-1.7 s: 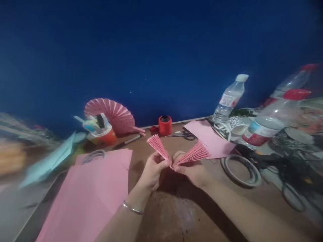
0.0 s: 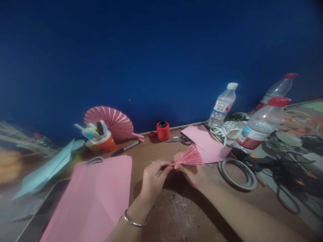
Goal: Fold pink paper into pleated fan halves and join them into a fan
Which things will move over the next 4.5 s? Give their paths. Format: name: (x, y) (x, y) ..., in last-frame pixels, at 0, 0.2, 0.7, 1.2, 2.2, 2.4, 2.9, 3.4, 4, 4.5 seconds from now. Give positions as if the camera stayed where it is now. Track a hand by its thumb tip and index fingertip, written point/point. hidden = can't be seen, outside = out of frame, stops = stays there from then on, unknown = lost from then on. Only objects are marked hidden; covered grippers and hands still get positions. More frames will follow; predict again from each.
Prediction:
pleated pink paper strip: (188, 159) (186, 159) (183, 159) (182, 158) (173, 163) (162, 153) (167, 167) stops
black-handled scissors: (180, 140) (180, 140) (180, 140) (180, 140) (180, 140) (180, 140) (180, 140) (178, 146) (183, 155) (183, 150)
left hand: (170, 168)/(172, 167) (169, 167)/(171, 169) (171, 167)/(173, 171) (172, 166)/(174, 170) (172, 168)/(168, 173) (159, 166)/(158, 172) (148, 164)/(152, 163) (149, 163)/(154, 161) (148, 163)/(153, 161) (149, 163)/(152, 159)
right hand: (176, 167)/(176, 163) (177, 164)/(177, 162) (176, 164)/(177, 160) (175, 163)/(177, 162) (181, 155)/(177, 157) (191, 145)/(184, 149) (188, 148)/(182, 147) (189, 149)/(182, 140) (193, 158)/(193, 158) (177, 152)/(178, 158)

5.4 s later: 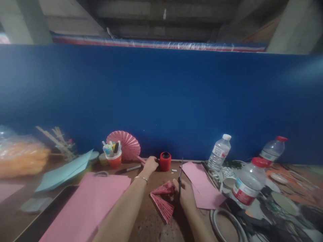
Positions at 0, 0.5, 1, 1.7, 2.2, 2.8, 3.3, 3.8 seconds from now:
length of red thread: hidden hidden hidden hidden hidden (170, 149) (155, 152) (174, 145)
left hand: (157, 165)/(158, 164) (156, 166)/(157, 166) (155, 165)/(156, 165) (154, 155)/(154, 157) (157, 162)/(158, 162) (172, 144)/(171, 146) (149, 147)/(150, 148) (170, 127)/(170, 130)

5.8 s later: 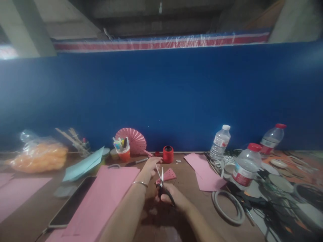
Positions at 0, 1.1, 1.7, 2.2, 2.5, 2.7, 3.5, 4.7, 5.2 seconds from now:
black-handled scissors: (163, 186) (165, 160) (167, 160) (190, 172) (185, 180) (192, 179) stops
length of red thread: hidden (160, 161) (149, 156) (132, 149) (140, 160) (167, 182) (173, 183) (163, 175) (166, 174)
right hand: (162, 197)/(157, 194) (162, 158)/(166, 168) (163, 161)/(167, 170) (184, 175)/(186, 179) (191, 186)/(192, 181) (177, 186)/(175, 183) (195, 178)/(196, 178) (169, 176)/(167, 179) (170, 173)/(168, 176)

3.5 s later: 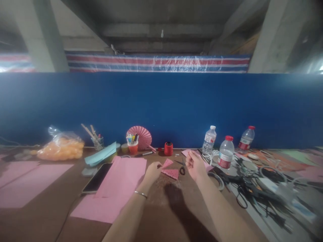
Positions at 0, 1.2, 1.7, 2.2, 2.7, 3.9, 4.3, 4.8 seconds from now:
pleated pink paper strip: (169, 169) (166, 164) (168, 163) stops
length of red thread: (174, 161) (166, 161) (168, 160) stops
left hand: (162, 168)/(163, 169) (166, 162)/(166, 161) (170, 161)/(169, 158) (170, 161)/(169, 158) (170, 161)/(169, 159) (167, 159)/(166, 161) stops
right hand: (189, 152)/(190, 154) (171, 160)/(169, 163) (171, 159)/(170, 162) (171, 159)/(170, 162) (171, 159)/(170, 162) (171, 158)/(169, 160) stops

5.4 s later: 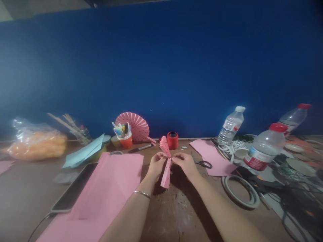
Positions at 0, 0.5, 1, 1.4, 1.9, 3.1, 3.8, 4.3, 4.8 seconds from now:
pleated pink paper strip: (168, 160) (168, 160) (170, 160) (169, 160) (168, 161) (174, 163) stops
left hand: (167, 156)/(167, 158) (169, 156)/(169, 159) (168, 156)/(169, 159) (169, 157)/(170, 160) (170, 156)/(170, 159) (170, 158)/(169, 160) (164, 156)/(165, 155) (175, 159)/(174, 161) (174, 159)/(176, 163)

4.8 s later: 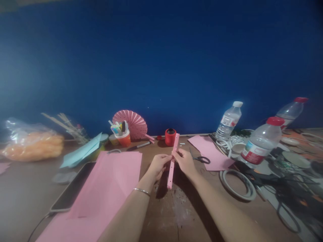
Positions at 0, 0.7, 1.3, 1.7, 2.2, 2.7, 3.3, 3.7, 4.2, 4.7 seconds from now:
pleated pink paper strip: (173, 159) (169, 156) (169, 161) (170, 182) (165, 181) (168, 159) (160, 150) (153, 146) (169, 151) (175, 154)
length of red thread: (173, 157) (169, 154) (171, 159) (169, 175) hidden hidden (164, 155) (168, 153) (164, 152) (170, 153)
left hand: (172, 156)/(174, 159) (169, 154)/(169, 155) (171, 159)/(172, 163) (169, 179)/(168, 180) (169, 168)/(169, 170) unknown
right hand: (174, 152)/(173, 156) (174, 154)/(173, 157) (175, 156)/(174, 159) (172, 166)/(173, 168) (173, 161)/(173, 163) (172, 162)/(169, 162) (173, 161)/(173, 164) (188, 167)/(187, 171) (172, 155)/(169, 155) (174, 153)/(175, 156)

